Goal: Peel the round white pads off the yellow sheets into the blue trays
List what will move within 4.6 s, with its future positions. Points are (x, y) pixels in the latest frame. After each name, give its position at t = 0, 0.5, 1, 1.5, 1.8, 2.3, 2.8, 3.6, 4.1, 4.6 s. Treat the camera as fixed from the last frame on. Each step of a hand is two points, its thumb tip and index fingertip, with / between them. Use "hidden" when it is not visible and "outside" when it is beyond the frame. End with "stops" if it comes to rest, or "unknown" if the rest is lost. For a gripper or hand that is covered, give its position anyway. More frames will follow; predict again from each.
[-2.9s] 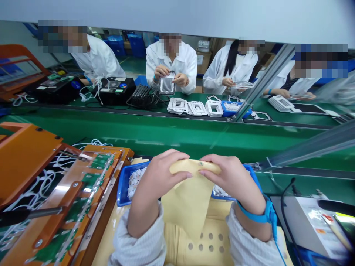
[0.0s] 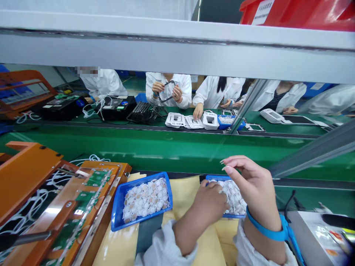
round white pad: hidden hidden (220, 184) (194, 177) (189, 172) (189, 173) (193, 174) (198, 175) stops
left hand: (229, 204)/(224, 202) (231, 207)/(223, 200) (223, 186)/(224, 179) (203, 182)/(199, 177) (194, 173)/(189, 169) (191, 172)/(190, 166) (199, 179)/(198, 167) (205, 180)/(202, 171) stops
right hand: (225, 166)/(226, 170) (223, 166)/(225, 171) (222, 168)/(225, 172) (208, 171)/(211, 175) (210, 171)/(213, 176) (208, 172)/(209, 175) (207, 170)/(207, 175) (204, 171)/(202, 178) stops

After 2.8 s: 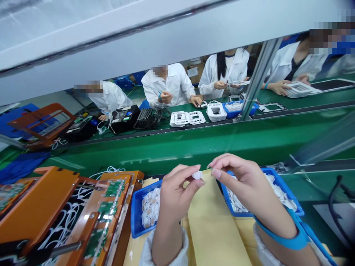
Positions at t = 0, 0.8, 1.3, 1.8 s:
left hand: (204, 179)/(201, 166) (211, 179)/(207, 170) stops
right hand: (211, 168)/(212, 174) (208, 170)/(208, 177) stops

